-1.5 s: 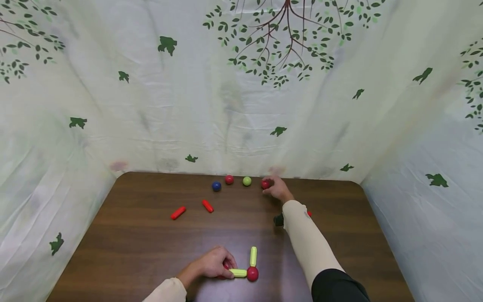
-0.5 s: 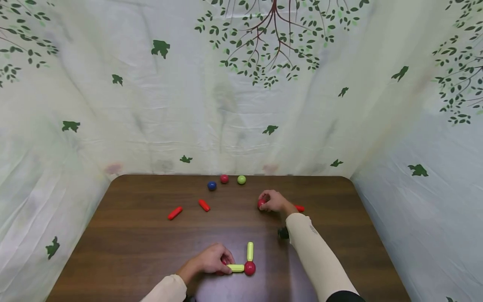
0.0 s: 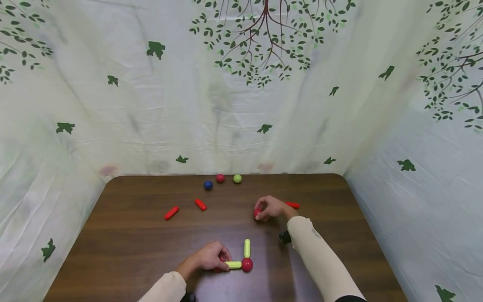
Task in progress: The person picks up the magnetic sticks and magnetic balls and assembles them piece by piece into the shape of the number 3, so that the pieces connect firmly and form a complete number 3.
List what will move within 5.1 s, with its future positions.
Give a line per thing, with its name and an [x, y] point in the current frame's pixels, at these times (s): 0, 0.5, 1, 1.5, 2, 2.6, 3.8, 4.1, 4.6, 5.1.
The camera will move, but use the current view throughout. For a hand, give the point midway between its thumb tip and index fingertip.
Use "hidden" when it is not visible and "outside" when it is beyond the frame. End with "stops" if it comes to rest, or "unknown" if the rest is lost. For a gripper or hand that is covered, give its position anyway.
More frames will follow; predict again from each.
red magnetic ball: [257, 214] [257, 221] [253, 226] [250, 230] [249, 231] [248, 234] stops
right hand: [249, 215] [248, 221] [245, 227] [242, 230] [241, 232] [240, 234] [236, 232] stops

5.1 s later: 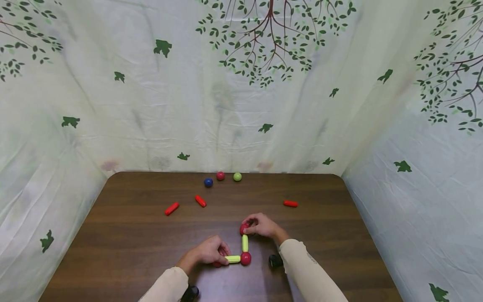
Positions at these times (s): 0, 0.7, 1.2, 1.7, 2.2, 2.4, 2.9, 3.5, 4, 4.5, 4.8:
red magnetic stick: [291, 203] [291, 203] [291, 203] [290, 203] [288, 205] [286, 207] [275, 213] [263, 215] [256, 215] [251, 214] [247, 214]
right hand: [236, 228] [249, 217] [279, 202] [280, 204] [279, 206] [276, 207] [265, 210] [254, 212] [247, 211] [241, 210] [239, 210]

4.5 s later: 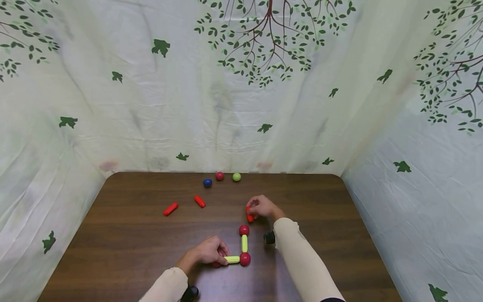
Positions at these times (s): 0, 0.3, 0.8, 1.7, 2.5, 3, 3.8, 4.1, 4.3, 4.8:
right hand: [241, 210] [238, 210] [236, 212] [235, 214] [235, 214] [235, 213] [236, 213] [238, 205] [237, 197] [228, 182]

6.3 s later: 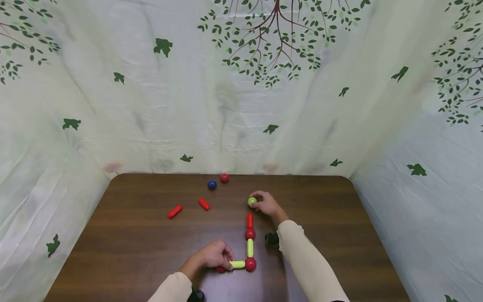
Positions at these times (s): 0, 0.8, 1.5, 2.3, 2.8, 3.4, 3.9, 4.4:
right hand: [243, 201] [241, 206] [240, 208] [240, 209] [241, 209] [248, 217] [245, 220] [243, 221]

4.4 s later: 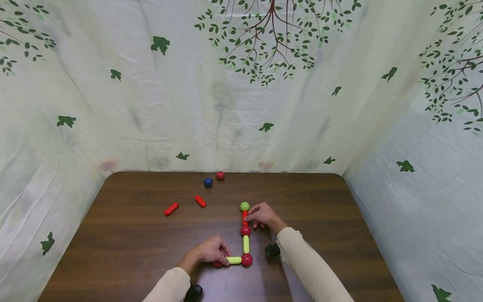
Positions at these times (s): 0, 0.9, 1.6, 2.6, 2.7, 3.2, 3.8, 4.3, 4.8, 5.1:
left hand: [223, 262] [223, 262] [223, 262] [223, 263] [223, 263] [222, 263] [218, 248] [200, 215] [198, 205] [193, 207]

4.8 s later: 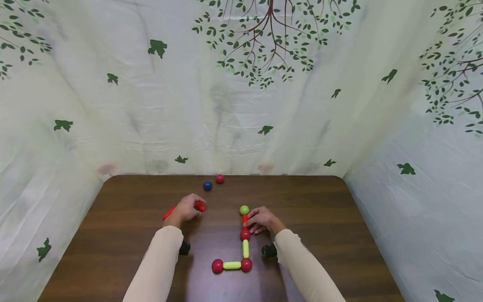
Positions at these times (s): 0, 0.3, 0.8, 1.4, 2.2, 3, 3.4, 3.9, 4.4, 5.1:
red magnetic stick: [199, 205] [197, 210] [201, 214] [209, 220] [227, 208] [233, 208] stops
left hand: [196, 209] [192, 211] [196, 216] [204, 222] [223, 209] [228, 209] [228, 210] [229, 209] [220, 206] [203, 188]

